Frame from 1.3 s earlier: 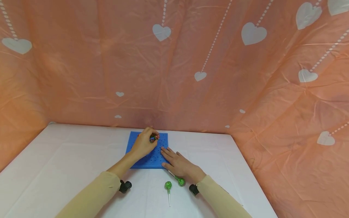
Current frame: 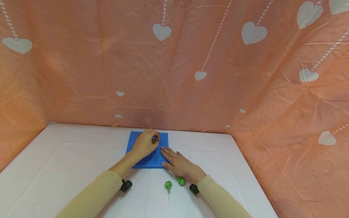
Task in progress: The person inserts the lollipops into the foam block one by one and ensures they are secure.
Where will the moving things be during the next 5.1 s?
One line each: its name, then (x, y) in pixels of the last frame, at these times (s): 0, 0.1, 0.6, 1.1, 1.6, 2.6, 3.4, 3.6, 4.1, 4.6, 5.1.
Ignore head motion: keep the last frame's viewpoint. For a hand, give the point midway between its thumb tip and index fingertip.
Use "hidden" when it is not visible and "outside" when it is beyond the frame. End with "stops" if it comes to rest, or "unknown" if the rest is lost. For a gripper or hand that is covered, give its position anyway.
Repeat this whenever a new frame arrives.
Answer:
green and red wrapped lollipop: (168, 186) (168, 186) (168, 186) (168, 186) (168, 186) (168, 186) (168, 185) (169, 185) (168, 185) (167, 182) (161, 173)
left hand: (157, 141) (157, 141) (157, 141) (156, 140) (157, 143) (163, 179) (167, 186) (167, 186) (167, 186) (166, 183) (159, 173)

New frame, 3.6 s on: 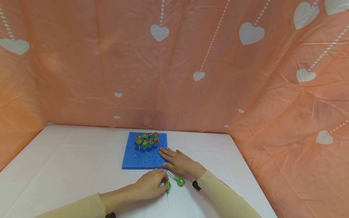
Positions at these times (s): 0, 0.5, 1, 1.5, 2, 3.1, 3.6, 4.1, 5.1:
green and red wrapped lollipop: (168, 186) (167, 186) (166, 182) (160, 174) (147, 161) (137, 147) (138, 148) (139, 149) (140, 150)
left hand: (166, 187) (166, 187) (165, 184) (159, 174) (146, 161) (134, 149) (135, 150) stops

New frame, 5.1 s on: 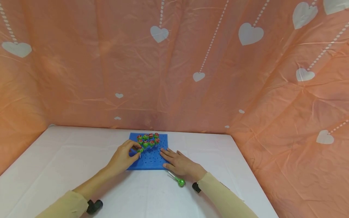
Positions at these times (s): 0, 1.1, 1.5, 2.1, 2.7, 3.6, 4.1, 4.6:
green and red wrapped lollipop: (181, 182) (181, 182) (181, 182) (180, 181) (181, 183) (179, 177) (172, 170) (165, 166)
left hand: (138, 152) (136, 158) (128, 158) (129, 159) stops

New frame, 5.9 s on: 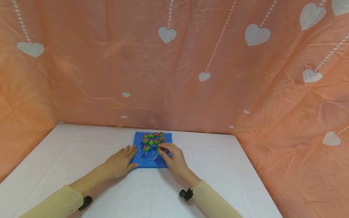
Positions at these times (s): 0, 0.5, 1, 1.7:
green and red wrapped lollipop: (160, 150) (156, 147) (154, 147) (153, 149)
right hand: (157, 149) (153, 145) (151, 147) (149, 149)

